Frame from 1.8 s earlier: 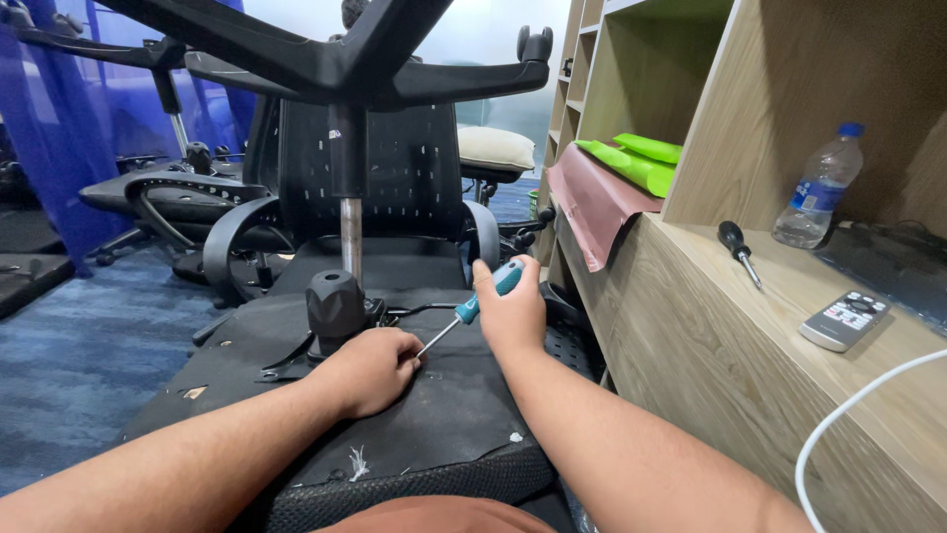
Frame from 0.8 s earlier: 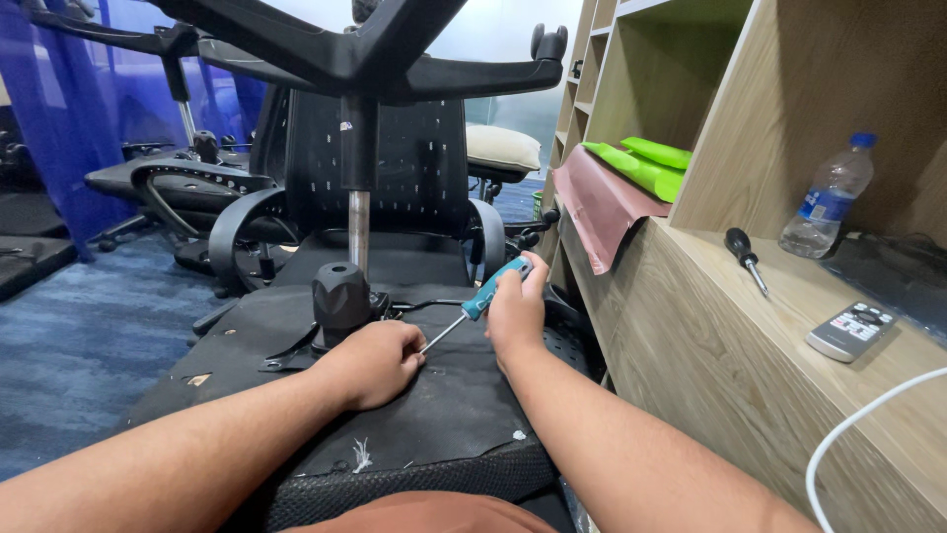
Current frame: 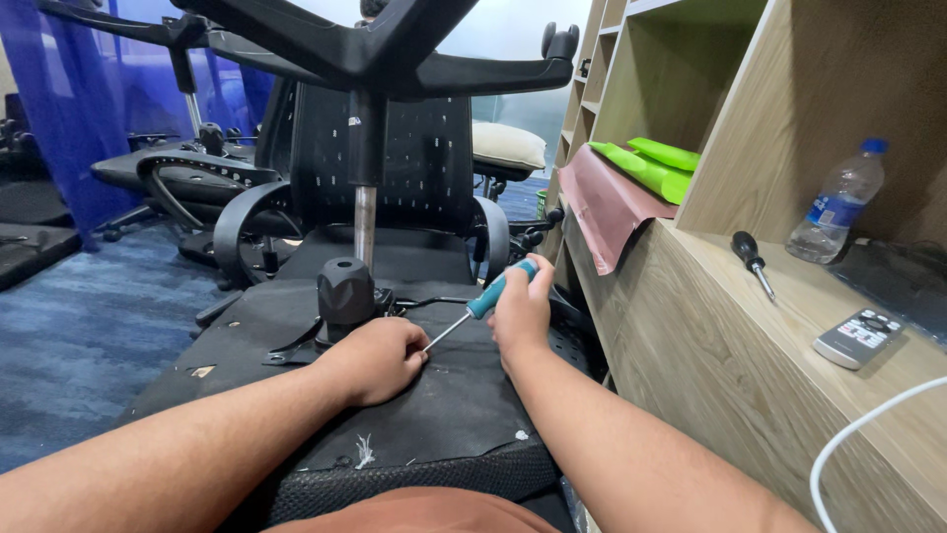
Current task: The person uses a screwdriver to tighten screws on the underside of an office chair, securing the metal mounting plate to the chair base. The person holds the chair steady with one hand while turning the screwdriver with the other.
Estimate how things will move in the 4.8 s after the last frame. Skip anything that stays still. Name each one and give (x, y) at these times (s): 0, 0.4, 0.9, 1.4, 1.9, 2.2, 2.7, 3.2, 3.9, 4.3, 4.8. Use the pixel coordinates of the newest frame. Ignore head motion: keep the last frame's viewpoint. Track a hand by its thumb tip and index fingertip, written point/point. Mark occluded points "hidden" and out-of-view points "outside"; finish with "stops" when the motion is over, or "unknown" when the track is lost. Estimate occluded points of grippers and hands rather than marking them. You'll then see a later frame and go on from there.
right hand: (512, 275)/(525, 267) (508, 272)/(522, 264) (501, 260)/(526, 254) (504, 263)/(527, 257) (514, 265)/(530, 246) (505, 265)/(531, 254) (513, 275)/(527, 254) (514, 266)/(528, 263) (514, 277)/(523, 263) (518, 268)/(524, 252) (517, 271)/(518, 255)

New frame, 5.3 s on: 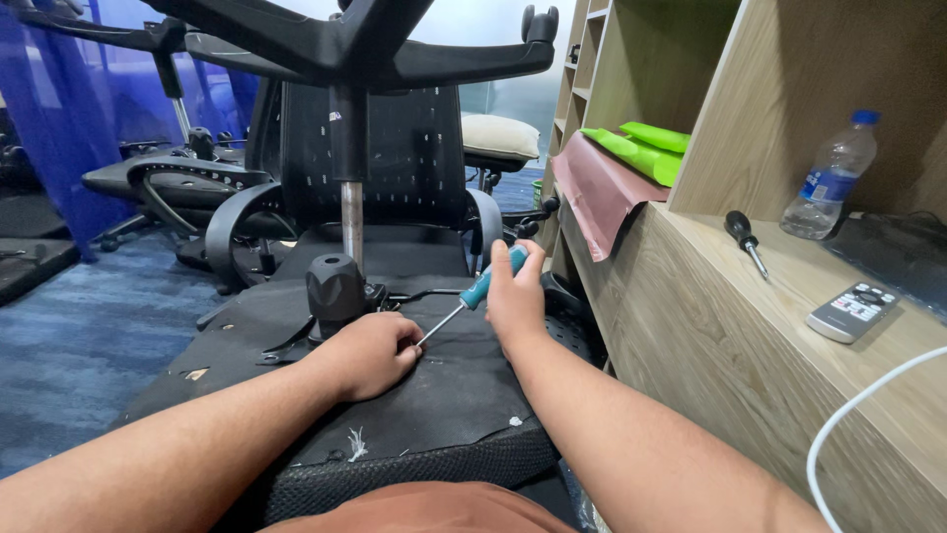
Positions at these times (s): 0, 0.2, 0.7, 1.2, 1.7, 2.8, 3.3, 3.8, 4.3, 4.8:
left hand: (416, 351)/(416, 347) (417, 351)/(417, 347) (417, 352)/(415, 349) (418, 351)/(415, 348) (417, 352)/(414, 349) (416, 355)/(413, 351) (415, 355)/(412, 352) (416, 353)/(415, 342) (424, 456)/(430, 401) (294, 506)/(350, 417)

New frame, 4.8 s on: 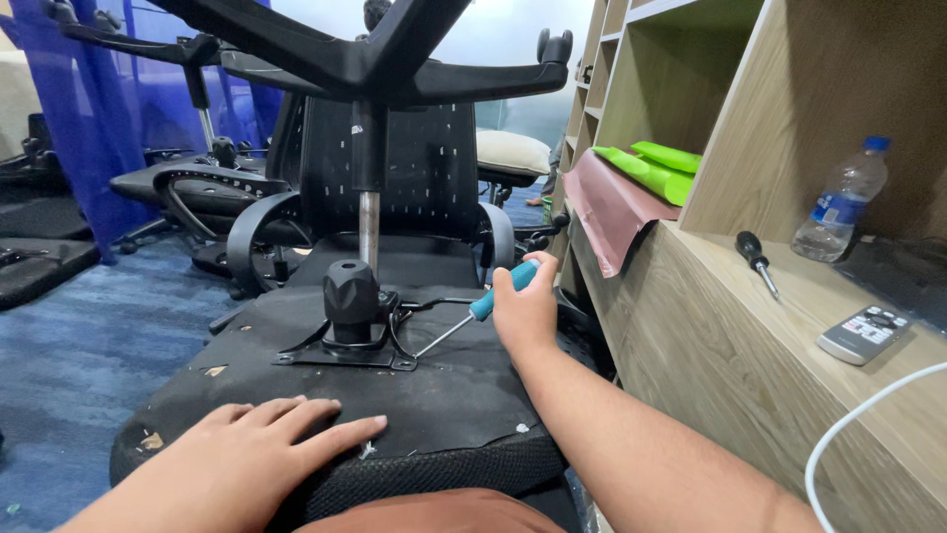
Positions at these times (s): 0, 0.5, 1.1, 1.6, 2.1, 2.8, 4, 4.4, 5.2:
teal-handled screwdriver: (481, 308) (482, 308) (482, 307) (486, 300) (471, 291) (466, 290) (476, 306) stops
left hand: (303, 507)/(361, 421) (286, 512)/(331, 421) (280, 491)/(317, 416) (275, 491)/(324, 428) (271, 495)/(328, 436) (449, 337)/(432, 287) (437, 348)/(438, 343) (434, 341)/(440, 340) (431, 342)/(439, 338)
right hand: (499, 271)/(529, 257) (501, 273)/(529, 259) (503, 274)/(531, 261) (501, 258)/(527, 244) (484, 257)/(505, 240) (476, 263)/(519, 233) (500, 273)/(519, 255) (507, 273)/(523, 258) (496, 262)/(516, 256)

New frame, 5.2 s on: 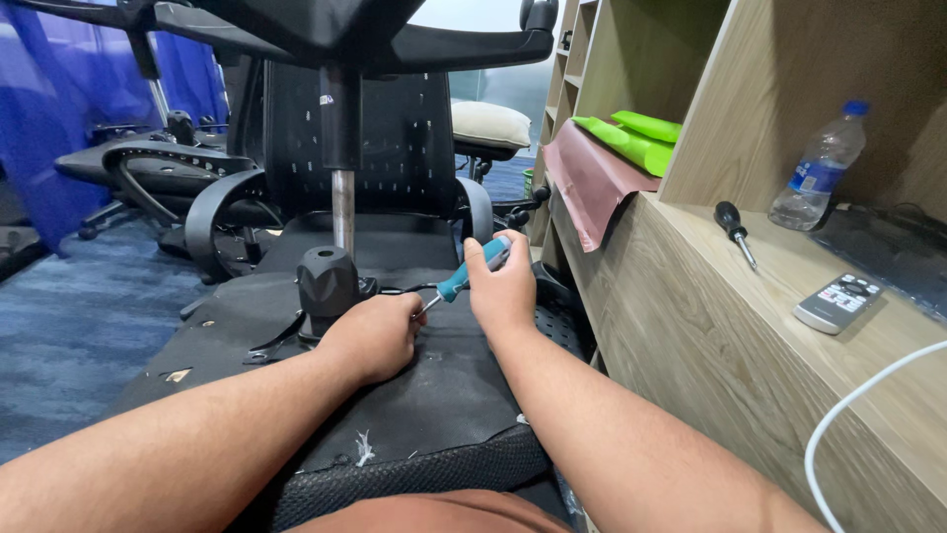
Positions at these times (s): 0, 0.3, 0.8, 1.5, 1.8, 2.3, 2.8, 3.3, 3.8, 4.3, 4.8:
right hand: (474, 243)/(495, 236) (482, 244)/(493, 238) (473, 245)/(498, 240) (484, 251)/(494, 244) (489, 253)/(495, 237) (485, 251)/(489, 241) (475, 244)/(495, 243) (476, 244)/(495, 238) (484, 253)/(496, 240) (480, 255)/(497, 242) (486, 253)/(493, 255)

